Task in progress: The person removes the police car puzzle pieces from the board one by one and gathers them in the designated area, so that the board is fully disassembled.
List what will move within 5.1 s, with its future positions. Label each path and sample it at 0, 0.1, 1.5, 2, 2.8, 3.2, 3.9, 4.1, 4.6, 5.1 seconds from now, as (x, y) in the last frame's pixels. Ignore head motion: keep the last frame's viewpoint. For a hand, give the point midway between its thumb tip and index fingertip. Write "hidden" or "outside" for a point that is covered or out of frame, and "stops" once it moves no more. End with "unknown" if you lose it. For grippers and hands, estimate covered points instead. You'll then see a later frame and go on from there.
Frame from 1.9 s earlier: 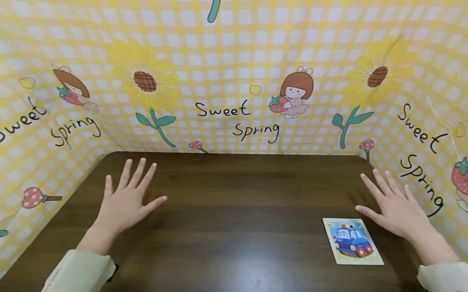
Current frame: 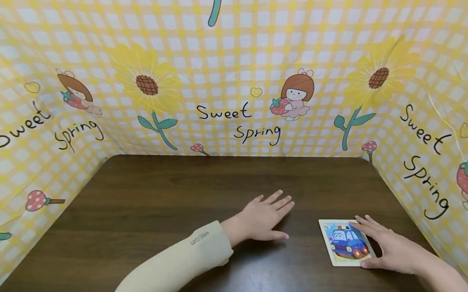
police car puzzle board: (347, 243) (346, 242) (313, 232) (304, 230) (279, 231) (268, 230) (251, 230) stops
light blue corner puzzle piece: (330, 229) (329, 228) (300, 219) (292, 218) (268, 217) (257, 216) (241, 217) (238, 217) stops
puzzle piece with siren lights: (341, 229) (340, 228) (310, 219) (302, 217) (278, 217) (267, 216) (251, 216) stops
sky blue corner puzzle piece: (353, 230) (351, 229) (320, 221) (312, 219) (289, 219) (277, 218) (261, 218) stops
puzzle piece with car eye and headlight: (334, 242) (333, 241) (302, 231) (293, 229) (268, 229) (257, 228) (240, 228) stops
puzzle piece with car windshield: (346, 241) (345, 240) (312, 230) (304, 229) (279, 228) (267, 227) (251, 228) stops
left hand: (283, 218) (289, 222) (287, 234) (278, 231) (256, 228) (245, 228) (229, 227) (227, 224) stops
right hand: (343, 242) (341, 241) (309, 231) (299, 229) (279, 227) (269, 227) (254, 227) (252, 225) (239, 213) (233, 218)

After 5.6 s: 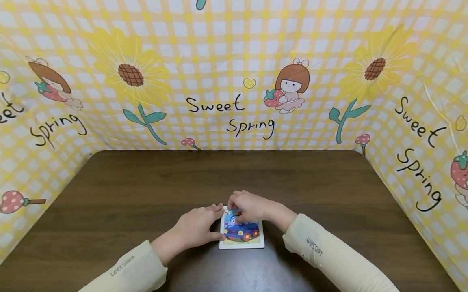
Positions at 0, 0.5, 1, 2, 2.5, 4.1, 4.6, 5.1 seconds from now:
light blue corner puzzle piece: (230, 214) (231, 214) (231, 214) (232, 211) (240, 205) (274, 200) stops
right hand: (224, 216) (224, 216) (224, 214) (226, 207) (234, 200) (267, 195) (270, 192) (246, 197)

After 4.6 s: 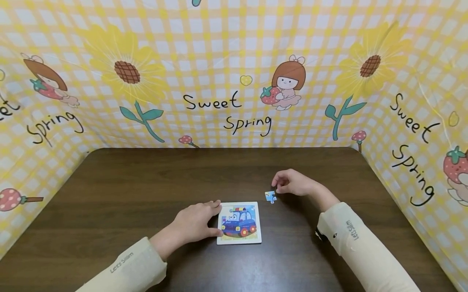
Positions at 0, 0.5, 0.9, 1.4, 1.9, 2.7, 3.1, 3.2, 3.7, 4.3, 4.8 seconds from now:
puzzle piece with siren lights: (238, 210) (238, 210) (238, 210) (238, 209) (238, 209) (237, 208) (238, 206) (240, 205) (250, 199) (269, 191) (281, 190)
right hand: (267, 189) (244, 193) (231, 203) (227, 212) (227, 213) (228, 206) (228, 203) (229, 202) (239, 197) (258, 187) (270, 186)

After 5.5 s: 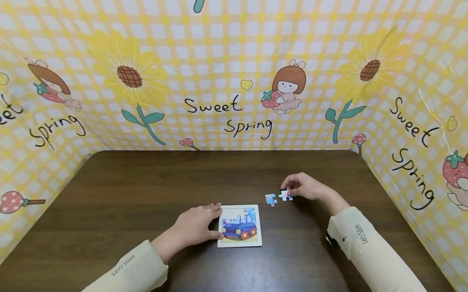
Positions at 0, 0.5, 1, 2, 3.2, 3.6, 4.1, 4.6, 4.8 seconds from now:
sky blue corner puzzle piece: (250, 213) (250, 213) (250, 213) (250, 212) (249, 211) (250, 211) (252, 209) (264, 204) (270, 203)
right hand: (276, 191) (273, 190) (252, 198) (239, 217) (239, 210) (240, 209) (242, 204) (254, 199) (260, 198)

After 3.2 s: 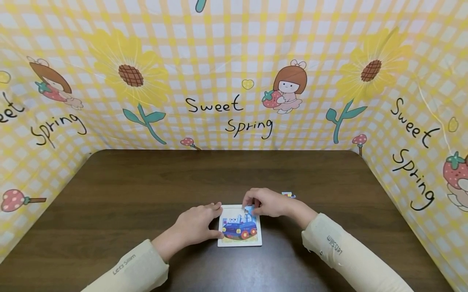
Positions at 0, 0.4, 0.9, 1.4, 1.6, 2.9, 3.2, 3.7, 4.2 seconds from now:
sky blue corner puzzle piece: (249, 211) (250, 211) (253, 208) (265, 204) (271, 203) (305, 196) stops
right hand: (239, 210) (240, 208) (242, 204) (254, 198) (261, 198) (294, 191) (294, 191) (295, 189) (272, 194)

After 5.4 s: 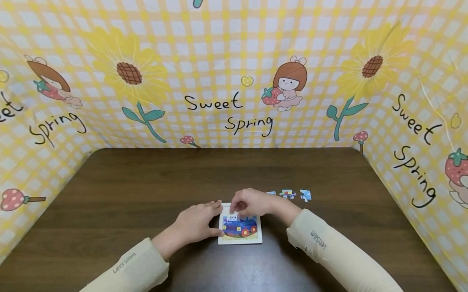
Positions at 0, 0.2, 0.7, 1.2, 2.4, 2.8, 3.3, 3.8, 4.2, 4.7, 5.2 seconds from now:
puzzle piece with car eye and headlight: (229, 222) (229, 222) (229, 221) (229, 221) (238, 219) (251, 212) (266, 208) (275, 211) (276, 212) stops
right hand: (227, 214) (227, 217) (227, 218) (225, 217) (233, 214) (245, 207) (260, 203) (268, 206) (270, 207) (259, 204) (236, 212)

